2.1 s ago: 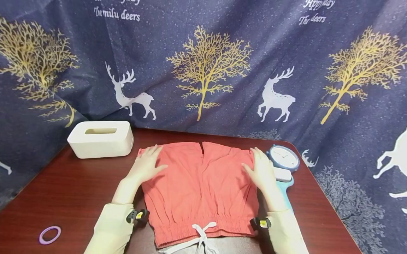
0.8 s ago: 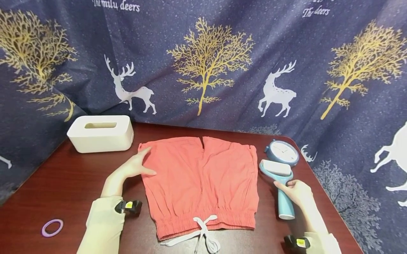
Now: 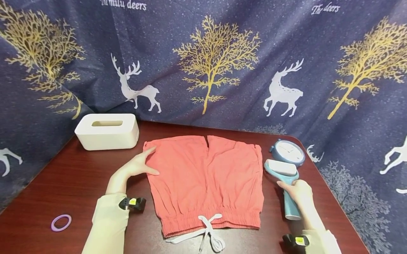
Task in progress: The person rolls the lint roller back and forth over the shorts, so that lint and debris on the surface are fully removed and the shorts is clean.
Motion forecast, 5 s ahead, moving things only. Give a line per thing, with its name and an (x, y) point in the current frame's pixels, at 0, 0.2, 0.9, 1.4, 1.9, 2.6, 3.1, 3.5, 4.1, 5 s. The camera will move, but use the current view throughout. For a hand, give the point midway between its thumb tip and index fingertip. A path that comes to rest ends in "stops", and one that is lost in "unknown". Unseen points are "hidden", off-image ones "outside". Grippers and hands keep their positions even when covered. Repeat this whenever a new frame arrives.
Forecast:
blue and white lint roller: (286, 180) (286, 180) (274, 159) (231, 146) (195, 144) (176, 146) (173, 149) (173, 148) (172, 147) (170, 151)
right hand: (286, 188) (286, 188) (272, 168) (231, 150) (194, 150) (176, 152) (174, 155) stops

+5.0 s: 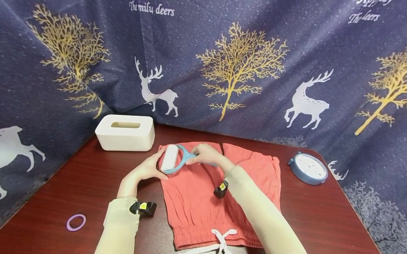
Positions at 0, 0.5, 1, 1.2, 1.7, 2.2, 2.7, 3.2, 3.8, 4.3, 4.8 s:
blue and white lint roller: (187, 157) (187, 156) (187, 156) (187, 156) (193, 157) (201, 157) (213, 158) (222, 159) (230, 160) (236, 161) (236, 160)
right hand: (189, 163) (189, 162) (189, 164) (189, 164) (196, 164) (206, 164) (217, 164) (225, 166) (233, 166) (238, 167) (238, 166)

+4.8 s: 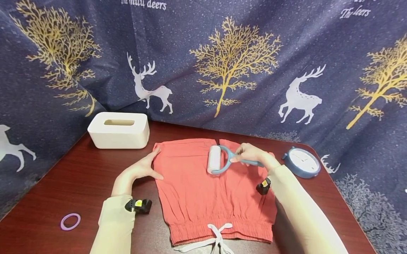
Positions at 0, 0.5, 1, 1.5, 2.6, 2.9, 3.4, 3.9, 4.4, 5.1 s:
blue and white lint roller: (231, 156) (224, 155) (219, 154) (210, 153) (197, 151) (193, 151) (187, 149) (181, 149) (180, 146) (185, 154)
right hand: (233, 162) (227, 161) (221, 160) (213, 159) (201, 157) (197, 157) (189, 156) (183, 156) (182, 153) (189, 161)

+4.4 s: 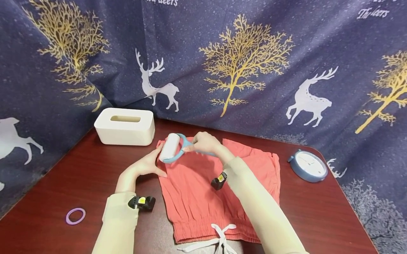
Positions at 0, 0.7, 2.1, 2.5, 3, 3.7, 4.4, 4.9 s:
blue and white lint roller: (186, 145) (191, 153) (197, 168) (212, 170) (220, 172) (232, 174) stops
left hand: (164, 158) (164, 161) (165, 167) stops
right hand: (188, 152) (195, 161) (202, 176) (213, 178) (221, 179) (232, 182) (238, 182) (235, 181)

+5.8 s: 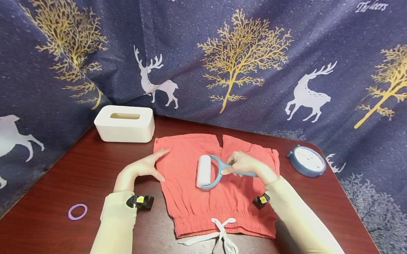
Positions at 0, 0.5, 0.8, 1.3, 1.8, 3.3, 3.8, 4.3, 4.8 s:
blue and white lint roller: (222, 167) (214, 166) (209, 166) (201, 164) (192, 163) (242, 147) (251, 148) (247, 150) (248, 151)
right hand: (224, 175) (217, 174) (213, 173) (205, 172) (196, 172) (241, 153) (251, 155) stops

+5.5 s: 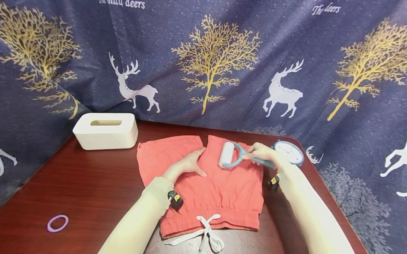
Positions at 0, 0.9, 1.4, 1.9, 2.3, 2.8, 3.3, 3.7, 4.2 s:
blue and white lint roller: (244, 154) (265, 162) (270, 164) (266, 161) (262, 160) (255, 156) (246, 153) (241, 150) (232, 147)
right hand: (246, 160) (268, 169) (274, 172) (269, 169) (265, 167) (258, 163) (248, 159) (243, 156) (232, 154)

